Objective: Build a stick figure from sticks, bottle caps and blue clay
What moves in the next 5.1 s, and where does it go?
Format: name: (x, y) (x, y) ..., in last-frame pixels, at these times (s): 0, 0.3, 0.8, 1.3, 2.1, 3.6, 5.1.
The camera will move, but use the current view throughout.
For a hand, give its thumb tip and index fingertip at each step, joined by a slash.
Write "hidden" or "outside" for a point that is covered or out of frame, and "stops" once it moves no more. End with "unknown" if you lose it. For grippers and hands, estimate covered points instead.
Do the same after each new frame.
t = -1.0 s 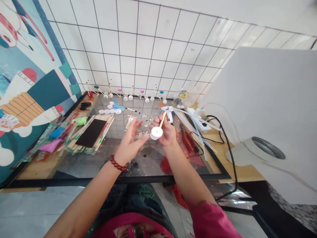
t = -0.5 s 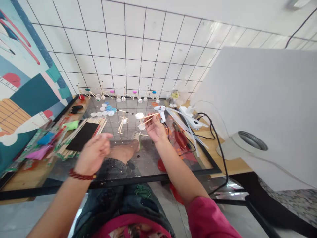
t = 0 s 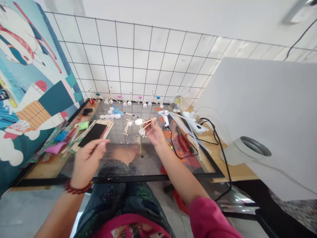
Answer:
triangular stick frame with two white bottle caps: (145, 124) (142, 131) (138, 137) (136, 142) (136, 144) (142, 141) (149, 142)
branched stick frame with black-tipped handlebar and white cap: (128, 124) (128, 124) (128, 124) (128, 124) (128, 124) (129, 124) (132, 117)
left hand: (106, 142)/(108, 141) (138, 128)/(137, 129) (142, 136)/(139, 140) (139, 137)/(136, 142) (137, 136)/(133, 140) (128, 125)/(131, 125) (134, 119)/(132, 120)
right hand: (148, 119)/(151, 120) (144, 122)/(147, 124) (135, 131)/(136, 128) (133, 135)/(133, 134) (134, 137)/(135, 137) (141, 134)/(140, 134) (145, 136)/(145, 135)

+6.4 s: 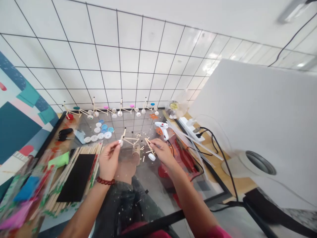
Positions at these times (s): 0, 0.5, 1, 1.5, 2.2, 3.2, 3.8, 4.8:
triangular stick frame with two white bottle caps: (150, 149) (145, 145) (148, 145) (147, 147) (136, 149) (137, 158) stops
white hot glue gun: (163, 128) (163, 128) (163, 128) (163, 128) (163, 128) (162, 126) (168, 152) (168, 154)
left hand: (121, 145)/(119, 143) (122, 138)/(118, 129) (126, 140)/(121, 131) (129, 140)/(125, 132) (139, 154)/(140, 151) (135, 159)/(138, 160) (127, 164)/(138, 158) (127, 162)/(134, 159)
right hand: (147, 144)/(145, 146) (144, 141)/(141, 143) (147, 140)/(142, 141) (146, 142)/(141, 142) (136, 151)/(133, 151) (160, 131)/(162, 128) (172, 159)/(170, 157) (174, 161)/(170, 160)

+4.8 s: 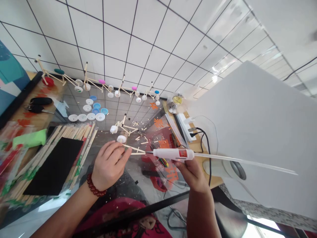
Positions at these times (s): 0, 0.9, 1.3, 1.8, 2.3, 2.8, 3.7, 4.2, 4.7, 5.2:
triangular stick frame with two white bottle caps: (132, 149) (132, 149) (135, 152) (136, 155) (136, 155) (136, 155) (128, 157) (133, 162) (122, 158) (121, 157)
white hot glue gun: (172, 154) (173, 155) (173, 151) (170, 149) (167, 149) (170, 149) (166, 145) (165, 148) (162, 146) (159, 145)
left hand: (123, 153)/(132, 151) (124, 153)/(132, 151) (134, 155)/(137, 154) (137, 158)/(138, 154) (139, 158)/(138, 155) (138, 158)/(137, 154) (131, 154)/(128, 158) (134, 160)/(132, 162) (128, 163)/(122, 164) (128, 159)/(120, 164)
right hand: (174, 160)/(170, 158) (174, 160)/(169, 156) (173, 158)/(168, 154) (170, 156)/(166, 152) (168, 155)/(164, 150) (169, 155)/(165, 150) (165, 153)/(160, 150) (162, 155)/(159, 151) (160, 154)/(157, 149) (157, 153)/(155, 145)

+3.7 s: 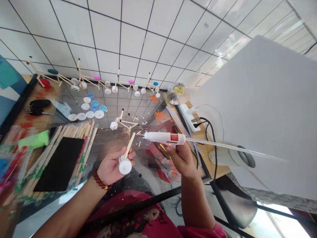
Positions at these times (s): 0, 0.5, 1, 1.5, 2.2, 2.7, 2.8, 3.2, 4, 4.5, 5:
triangular stick frame with two white bottle caps: (128, 152) (133, 157) (122, 154) (121, 153) (123, 153) (135, 151) (135, 151) (135, 151) (135, 149) (135, 147) (135, 151)
white hot glue gun: (164, 138) (164, 141) (160, 140) (157, 139) (159, 138) (164, 139) (163, 139) (163, 140) (168, 143) (168, 142) (161, 137)
left hand: (131, 149)/(128, 154) (135, 155)/(133, 157) (129, 158)/(123, 159) (129, 154)/(121, 160) (129, 154)/(122, 160) (132, 148)/(131, 156) (133, 149)/(132, 156) (133, 148)/(131, 156) (128, 152)/(132, 153) (126, 150)/(130, 152) (133, 146)/(133, 155)
right hand: (165, 146)/(161, 144) (163, 148)/(160, 144) (161, 148)/(158, 142) (158, 147)/(155, 139) (159, 146)/(157, 140) (163, 146)/(161, 142) (163, 147)/(160, 142) (163, 148)/(160, 142) (168, 150)/(164, 148) (167, 149)/(164, 146) (162, 144)/(160, 142)

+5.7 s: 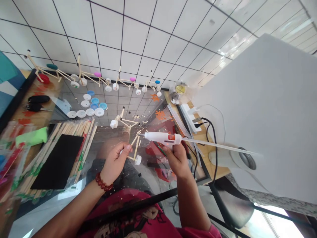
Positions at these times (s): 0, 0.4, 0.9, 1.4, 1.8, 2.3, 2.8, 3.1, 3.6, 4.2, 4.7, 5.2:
triangular stick frame with two white bottle caps: (135, 149) (134, 148) (135, 149) (134, 148) (133, 147) (134, 147) (134, 147) (133, 146) (136, 143) (145, 128) (139, 135) (143, 133)
white hot glue gun: (162, 138) (165, 137) (164, 138) (165, 121) (165, 114) (164, 115) (169, 115) stops
left hand: (131, 145)/(132, 153) (129, 144)/(130, 152) (132, 144)/(132, 152) (129, 144)/(131, 152) (128, 143)/(130, 152) (130, 143)/(131, 151) (129, 144)/(131, 151) (129, 143)/(131, 151) (133, 145)/(135, 150) (117, 128)/(112, 123) (143, 129)/(138, 133) (146, 125)/(141, 132)
right hand: (162, 146)/(160, 145) (164, 145)/(162, 140) (163, 144)/(161, 139) unknown

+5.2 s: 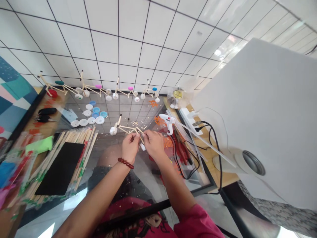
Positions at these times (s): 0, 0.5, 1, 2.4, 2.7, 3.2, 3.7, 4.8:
triangular stick frame with two white bottle caps: (142, 139) (143, 135) (142, 136) (137, 133) (131, 137) (126, 140) (134, 139) (128, 135)
branched stick frame with black-tipped handlebar and white cap: (122, 128) (122, 128) (122, 128) (118, 127) (112, 130) (107, 135) (115, 133) (108, 133)
left hand: (143, 131)/(139, 137) (143, 129)/(139, 137) (142, 130)/(140, 136) (117, 124)/(119, 123) (110, 126)/(112, 125) (104, 132)/(107, 130) (114, 131)/(116, 130) (106, 131)/(108, 129)
right hand: (143, 135)/(142, 137) (143, 132)/(141, 134) (143, 132)/(139, 135) (135, 134)/(136, 136) (128, 137)/(130, 140) (123, 141)/(124, 142) (131, 139)/(132, 140) (136, 147)/(137, 138)

